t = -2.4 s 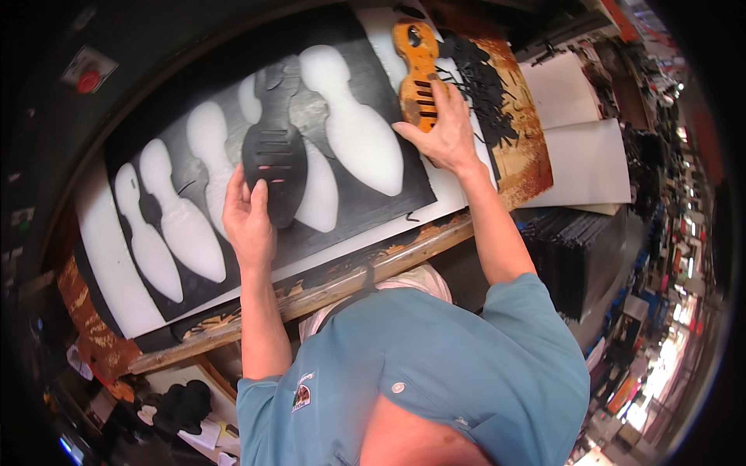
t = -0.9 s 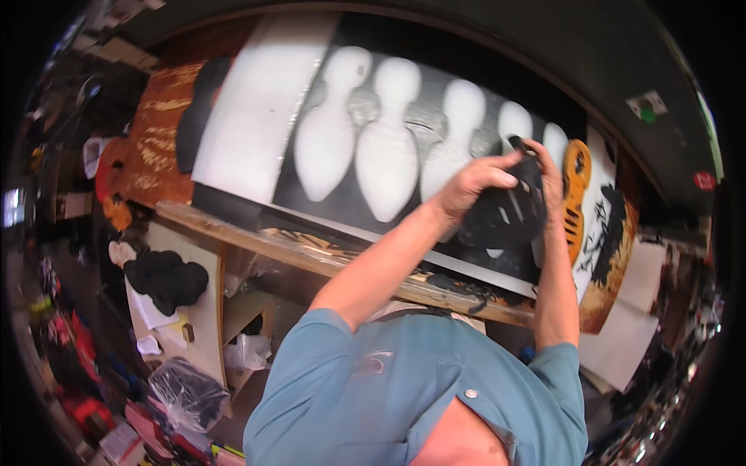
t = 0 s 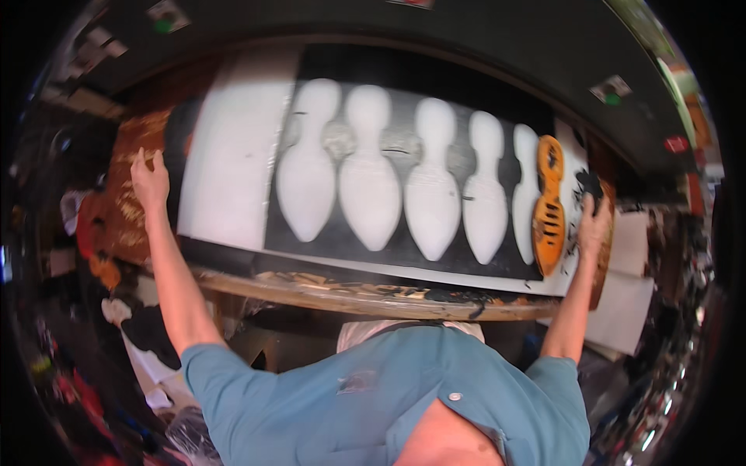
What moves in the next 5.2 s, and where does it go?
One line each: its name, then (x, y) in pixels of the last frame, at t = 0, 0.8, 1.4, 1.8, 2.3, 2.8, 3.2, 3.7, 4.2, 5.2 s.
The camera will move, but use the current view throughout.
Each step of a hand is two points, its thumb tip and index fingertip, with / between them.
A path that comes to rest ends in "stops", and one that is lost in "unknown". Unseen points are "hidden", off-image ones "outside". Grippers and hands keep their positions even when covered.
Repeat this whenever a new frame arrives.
orange sole-shaped cutting die: (549, 205) (578, 219) (607, 249) (568, 217) (564, 229) (547, 221) (421, 145) (361, 122) (372, 165) hidden
large black rubber sheet: (402, 146) (417, 159) (443, 169) (440, 172) (447, 187) stops
sliding wooden table with white cutting board: (361, 181) (361, 181) (361, 181) (361, 181) (361, 181) (361, 181) (361, 181) (361, 181) (401, 206) (417, 226)
left hand: (162, 152)/(147, 148) (482, 288)/(501, 260) (483, 324)/(498, 316) (480, 345)/(478, 343) (463, 338)/(470, 332) (353, 207)/(332, 172) (329, 208)/(329, 180) (330, 209)/(326, 179) (372, 287)/(373, 289) (342, 246)/(330, 245)
right hand: (584, 196)/(597, 193) (539, 239)/(554, 202) (561, 255)/(570, 214) (518, 245)/(536, 208) (517, 262)/(539, 226) (515, 259)/(541, 225) (397, 215)/(427, 161) (335, 183)/(366, 139) (384, 224)/(398, 183) (492, 263)/(493, 278)

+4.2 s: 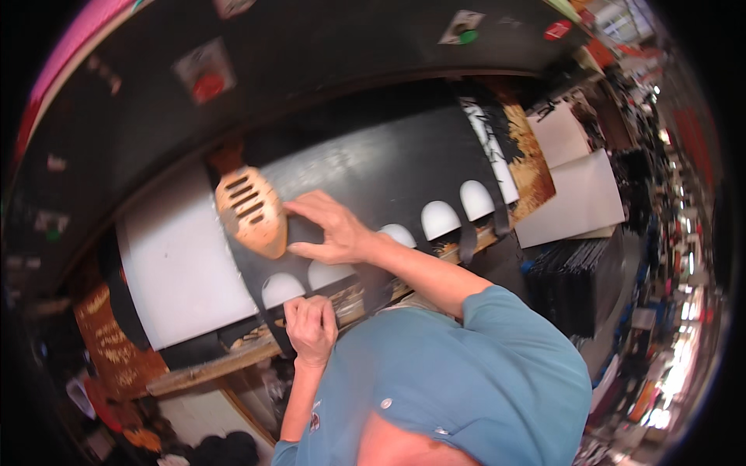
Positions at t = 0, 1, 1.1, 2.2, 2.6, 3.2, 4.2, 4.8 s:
orange sole-shaped cutting die: (247, 204) hidden hidden (239, 189) (229, 156) (282, 142) (308, 155) (351, 221)
black slotted rubber sole: hidden hidden hidden hidden hidden (220, 219) (114, 292) (114, 292)
sliding wooden table with white cutting board: (321, 221) (336, 222) (335, 223) (306, 221) (306, 221) (306, 221) (306, 221) (335, 232)
left hand: (327, 304)/(327, 305) (283, 284)/(274, 289) (286, 284)/(275, 287) (248, 251)/(234, 224) (260, 246)/(247, 222) (203, 257)/(211, 251) (304, 274)/(302, 259) (326, 292)/(322, 284)
right hand: (298, 245)/(287, 205) (420, 219)/(431, 230) (422, 219)/(433, 229) (245, 230)/(249, 170) (278, 213)/(269, 161) (330, 181)/(304, 148) (330, 214)/(319, 162) (396, 165)/(400, 163)

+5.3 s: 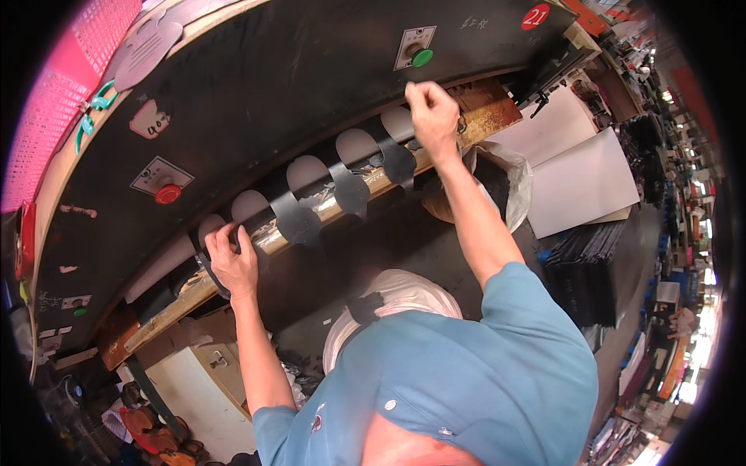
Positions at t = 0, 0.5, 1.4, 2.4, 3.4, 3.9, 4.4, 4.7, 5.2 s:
orange sole-shaped cutting die: (220, 130) (220, 130) (220, 130) (220, 130) (188, 124) (214, 118) (238, 108) (232, 115) (235, 124)
black slotted rubber sole: hidden hidden hidden hidden hidden (236, 160) (115, 242) (111, 236) (102, 236)
sliding wooden table with white cutting board: (303, 198) (303, 195) (279, 196) (279, 155) (212, 158) stops
left hand: (239, 229)/(231, 225) (237, 227)/(229, 232) (219, 270)/(216, 269) (194, 183)/(195, 164) (197, 173)/(196, 156) (235, 178)/(241, 176) (109, 266)/(105, 267) (108, 258)/(104, 250) (183, 226)/(188, 215)
right hand: (406, 88)/(406, 100) (358, 152)/(371, 159) (305, 152)/(338, 116) (305, 164)/(343, 127) (222, 162)/(226, 131) (245, 142)/(248, 129) (263, 163)/(266, 122) (256, 157)/(256, 122) (192, 229)/(198, 193)

